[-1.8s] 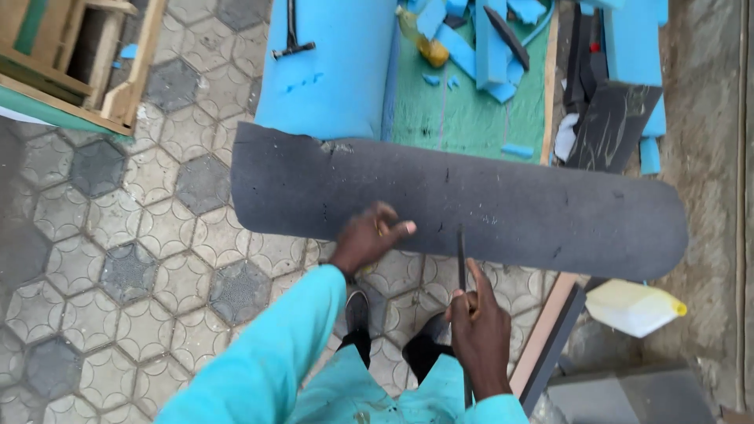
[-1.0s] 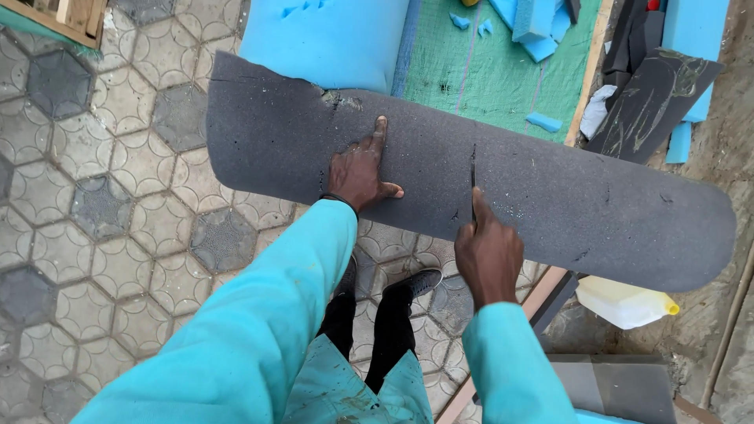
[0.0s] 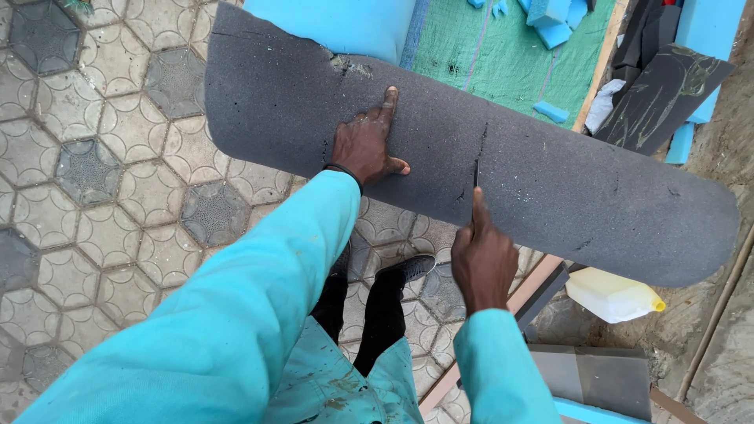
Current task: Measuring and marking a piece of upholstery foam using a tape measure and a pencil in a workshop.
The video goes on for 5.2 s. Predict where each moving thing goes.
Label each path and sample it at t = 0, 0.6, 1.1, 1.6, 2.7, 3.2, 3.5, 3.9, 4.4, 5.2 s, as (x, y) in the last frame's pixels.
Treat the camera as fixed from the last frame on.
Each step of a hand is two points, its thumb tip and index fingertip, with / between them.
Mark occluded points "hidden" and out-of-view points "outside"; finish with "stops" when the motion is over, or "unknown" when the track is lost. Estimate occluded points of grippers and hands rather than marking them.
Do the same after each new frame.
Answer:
hacksaw blade: (476, 183) (478, 173) (469, 197) (571, 275) (629, 220) (614, 242) (614, 239) (590, 264) (587, 280) outside
left hand: (409, 169)/(392, 87) (410, 169)/(394, 86) (408, 169)/(391, 86) (437, 172)/(414, 94) (521, 218)/(516, 151) (520, 219)/(514, 152) (521, 219)/(513, 152) (520, 219)/(514, 151) (525, 216)/(518, 150) (549, 203)/(540, 142)
right hand: (473, 231)/(476, 197) (472, 221)/(476, 187) (458, 248)/(469, 207) (561, 302)/(571, 267) (632, 263)/(622, 228) (614, 283)/(613, 247) (610, 284)/(614, 247) (588, 310)/(592, 273) (592, 324)/(594, 286) outside

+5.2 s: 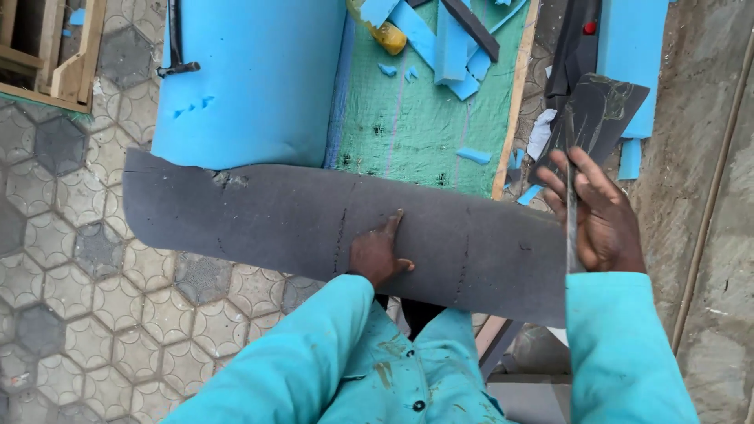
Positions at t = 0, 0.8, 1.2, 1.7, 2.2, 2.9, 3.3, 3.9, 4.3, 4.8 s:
hacksaw blade: (571, 200) (602, 126) (540, 245) (515, 235) (511, 245) (544, 235) (556, 192) (548, 184) (498, 195) (518, 205)
yellow tape measure: hidden hidden hidden hidden hidden hidden (386, 220) (399, 196) (406, 183) (414, 169)
left hand: (409, 265)/(398, 212) (416, 264)/(402, 212) (411, 264)/(399, 212) (411, 265)/(400, 211) (412, 266)/(401, 212) (450, 224)/(426, 188) (464, 212)/(436, 187) (452, 198)/(436, 192) (424, 185)/(427, 174) (418, 186)/(413, 172)
right hand: (577, 184)/(573, 155) (591, 95)/(608, 62) (512, 213)/(506, 209) (495, 216)/(485, 213) (491, 221)/(482, 216) (500, 217)/(493, 224) (500, 172)/(489, 181) (490, 178)/(479, 188) (483, 172)/(478, 176) (486, 176)/(478, 180)

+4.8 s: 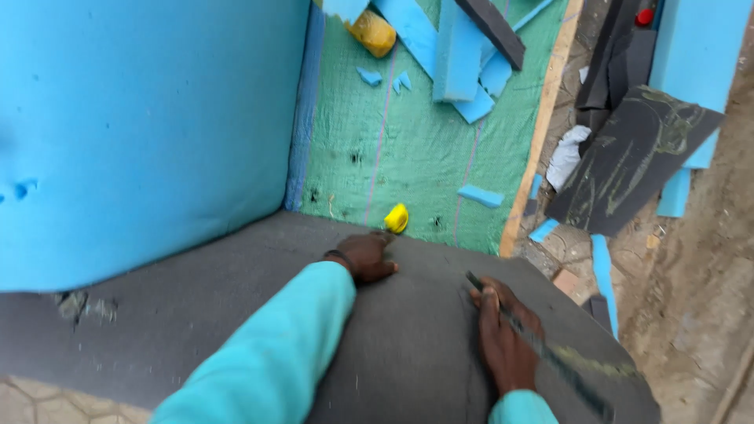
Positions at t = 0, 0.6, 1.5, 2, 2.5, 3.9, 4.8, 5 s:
hacksaw blade: (537, 346) (567, 323) (560, 329) (603, 419) (431, 413) (302, 406) outside outside
yellow tape measure: (397, 218) (419, 208) stops
left hand: (396, 268)/(392, 238) (310, 303)/(297, 278) (308, 302)/(296, 278) (312, 303)/(298, 278) (240, 275)/(234, 250) stops
right hand: (491, 290)/(480, 284) (488, 317)/(481, 314) (487, 313)/(484, 312) (500, 361)/(485, 353) (358, 338)/(352, 322) (279, 359)/(293, 334) outside/(251, 379) outside/(247, 403)

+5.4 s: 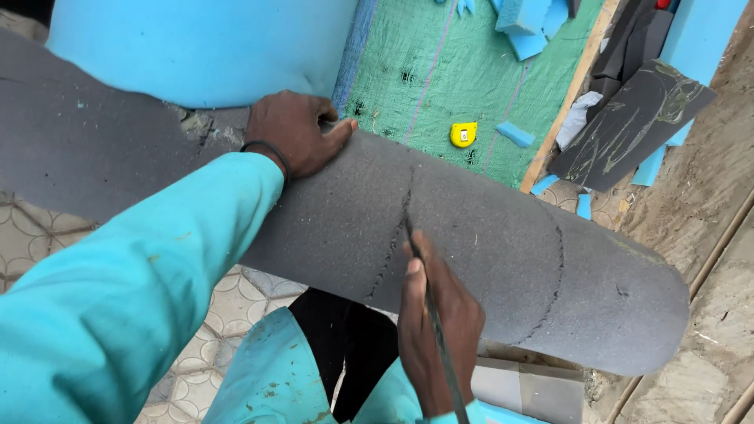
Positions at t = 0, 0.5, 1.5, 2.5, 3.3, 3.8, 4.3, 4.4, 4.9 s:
hacksaw blade: (436, 324) (419, 398) outside (135, 387) (303, 225) (314, 198) (296, 205) (297, 205) (281, 268)
left hand: (354, 122)/(334, 121) (310, 195)/(288, 139) (240, 236)/(206, 193) (182, 174)/(119, 100) (200, 190)/(127, 131) (211, 184)/(139, 126) (216, 178)/(134, 126) (216, 179)/(136, 126) (208, 189)/(125, 136)
right hand: (416, 265)/(411, 236) (399, 352)/(402, 309) outside/(254, 390) (92, 373)/(133, 312) (257, 207)/(271, 241) (275, 190)/(288, 223) (267, 191)/(274, 234) (269, 191)/(275, 234) (230, 214)/(243, 210)

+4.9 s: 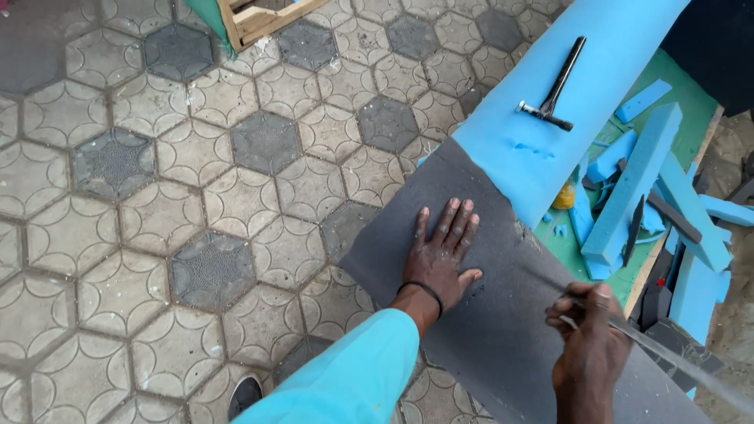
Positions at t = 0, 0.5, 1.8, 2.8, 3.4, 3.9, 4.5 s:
hacksaw blade: (630, 333) (580, 330) (509, 231) (522, 233) (504, 227) (511, 228) (530, 284)
left hand: (481, 268)/(479, 215) (479, 272)/(476, 215) (481, 166)/(454, 129) (466, 160)/(442, 154) (481, 176)/(467, 130) (493, 201)/(479, 146) (506, 197)/(467, 135)
right hand: (603, 285)/(574, 288) (587, 286)/(563, 263) (533, 203)/(548, 196) (516, 217)/(535, 212) (527, 197)/(540, 193) (534, 196)/(545, 190) (553, 252)/(558, 251)

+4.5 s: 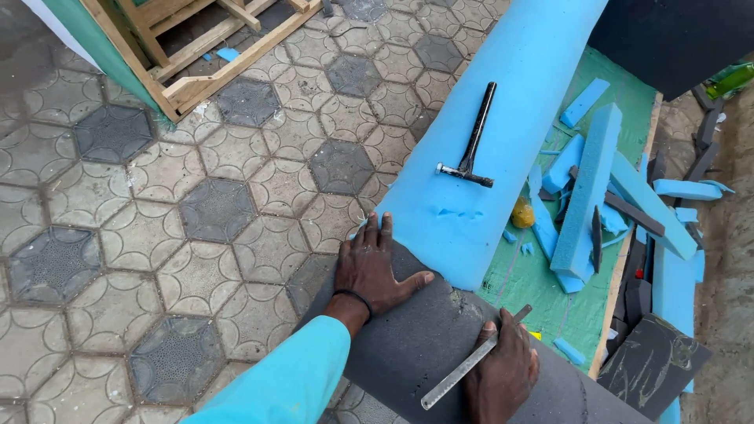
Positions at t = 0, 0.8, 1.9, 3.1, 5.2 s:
hacksaw blade: (476, 357) (473, 358) (526, 423) outside outside
left hand: (431, 275)/(386, 211) (445, 329)/(454, 268) (446, 332)/(443, 268) (439, 323)/(443, 267) (442, 288)/(436, 247)
right hand: (492, 322)/(502, 312) (491, 323)/(511, 308) (517, 394)/(513, 386) (458, 370)/(463, 346) outside

